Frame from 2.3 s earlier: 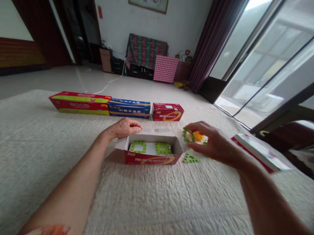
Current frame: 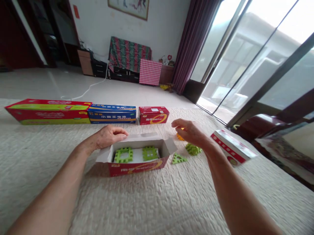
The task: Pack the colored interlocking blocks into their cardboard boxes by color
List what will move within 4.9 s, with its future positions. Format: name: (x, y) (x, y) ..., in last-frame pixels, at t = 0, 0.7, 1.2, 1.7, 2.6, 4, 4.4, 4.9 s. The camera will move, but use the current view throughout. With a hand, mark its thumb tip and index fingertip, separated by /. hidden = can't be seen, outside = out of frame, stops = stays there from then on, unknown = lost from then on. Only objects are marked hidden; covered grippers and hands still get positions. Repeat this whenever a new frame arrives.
green square frame block: hidden (195, 145) (195, 142) (151, 148) (149, 154) stops
green square frame block: hidden hidden hidden (192, 145) (192, 145) (194, 146) (144, 143) (124, 150)
right hand: (178, 130)/(171, 127) (205, 151)/(188, 140) (196, 146)/(189, 137) (152, 156)/(145, 145) (152, 149)/(151, 156) (201, 150)/(190, 142) (146, 152)/(142, 139) (126, 158)/(119, 146)

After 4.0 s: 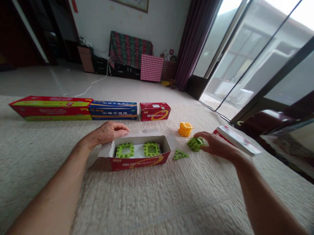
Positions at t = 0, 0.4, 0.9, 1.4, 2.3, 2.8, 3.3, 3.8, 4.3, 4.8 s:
green square frame block: (197, 142) (146, 139) (126, 145) (126, 149) stops
green square frame block: hidden (193, 143) (193, 143) (195, 143) (197, 143) (194, 138) (155, 143) (153, 147) stops
right hand: (204, 146)/(193, 138) (148, 147)/(144, 134) (128, 152)/(121, 141) (174, 129)/(170, 123) (202, 149)/(190, 138) (195, 143)/(189, 133) (158, 150)/(151, 141) (161, 148)/(155, 136) (197, 134)/(188, 126) (204, 149)/(190, 140)

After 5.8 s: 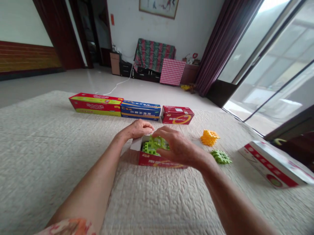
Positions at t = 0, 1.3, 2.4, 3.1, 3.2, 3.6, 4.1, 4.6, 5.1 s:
green square lattice block: (156, 143) (152, 148) (152, 148) (152, 148) (152, 148) (152, 148) (152, 148) (152, 148) hidden
green square lattice block: (221, 156) (221, 155) (181, 145) (176, 150) stops
green square lattice block: hidden hidden (231, 156) (231, 156) (231, 156) (226, 156) (222, 156) (191, 142) (154, 144)
right hand: (161, 149)/(152, 139) (227, 163)/(216, 148) (186, 153)/(182, 140) (185, 153)/(180, 141) (187, 152)/(181, 140) (214, 148)/(204, 138) (225, 163)/(214, 152) (192, 149)/(188, 137) (157, 149)/(152, 137)

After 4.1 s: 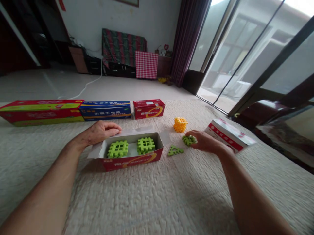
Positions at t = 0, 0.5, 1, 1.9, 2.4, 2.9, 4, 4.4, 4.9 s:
green square lattice block: (190, 139) (153, 134) (118, 145) stops
green solid square block: hidden hidden (176, 143) (189, 140) (188, 130) (149, 137) (147, 142) stops
green square lattice block: hidden hidden hidden hidden (188, 142) hidden (188, 140) (188, 138) (135, 140)
right hand: (193, 144)/(184, 137) (154, 141)/(149, 130) (119, 150)/(112, 138) (194, 146)/(181, 137) (187, 136)/(182, 126) (151, 144)/(143, 134) (192, 145)/(181, 137) (187, 141)/(184, 135) (129, 147)/(125, 136)

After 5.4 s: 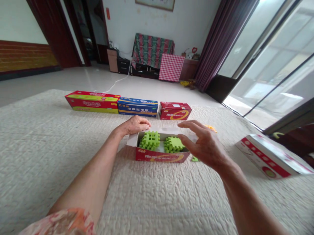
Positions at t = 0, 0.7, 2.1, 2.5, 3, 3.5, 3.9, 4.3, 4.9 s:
red cardboard box with flap lid: (161, 149) (161, 149) (161, 149) (161, 149) (161, 149) (163, 151) (161, 150) (165, 151) (169, 152)
green triangular block: (195, 159) (199, 157) (178, 141) (176, 143) stops
left hand: (148, 128)/(151, 129) (153, 131)/(152, 128) (137, 117)/(135, 117) (138, 121)/(137, 120) (135, 118)/(135, 119) (141, 121)/(140, 116) (142, 125)/(138, 115) (149, 120)/(145, 112) (144, 127)/(151, 129)
right hand: (181, 134)/(177, 128) (199, 159)/(193, 155) (194, 133)/(192, 128) (182, 144)/(178, 140) (195, 138)/(192, 132) (196, 138)/(191, 134) (185, 140)/(185, 131) (187, 141)/(189, 127) (198, 140)/(192, 131)

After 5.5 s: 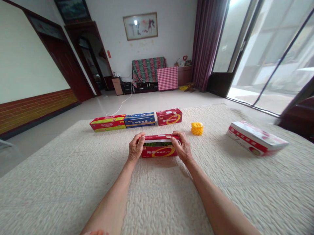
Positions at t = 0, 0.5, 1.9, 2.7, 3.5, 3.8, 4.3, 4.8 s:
red cardboard box with flap lid: (159, 146) (159, 146) (159, 146) (160, 146) (155, 146) (155, 145) (155, 147) (169, 141)
left hand: (144, 137)/(145, 135) (144, 139)/(146, 137) (142, 140)/(147, 139) (142, 142)/(148, 140) (142, 142)/(147, 138) (142, 142)/(147, 138) (143, 142)/(147, 137) (157, 122)/(159, 124)
right hand: (173, 138)/(173, 135) (174, 139)/(172, 138) (172, 139)/(171, 137) (172, 140)/(170, 138) (161, 140)/(158, 137) (161, 141)/(159, 137) (163, 151)/(158, 137) (181, 143)/(173, 132)

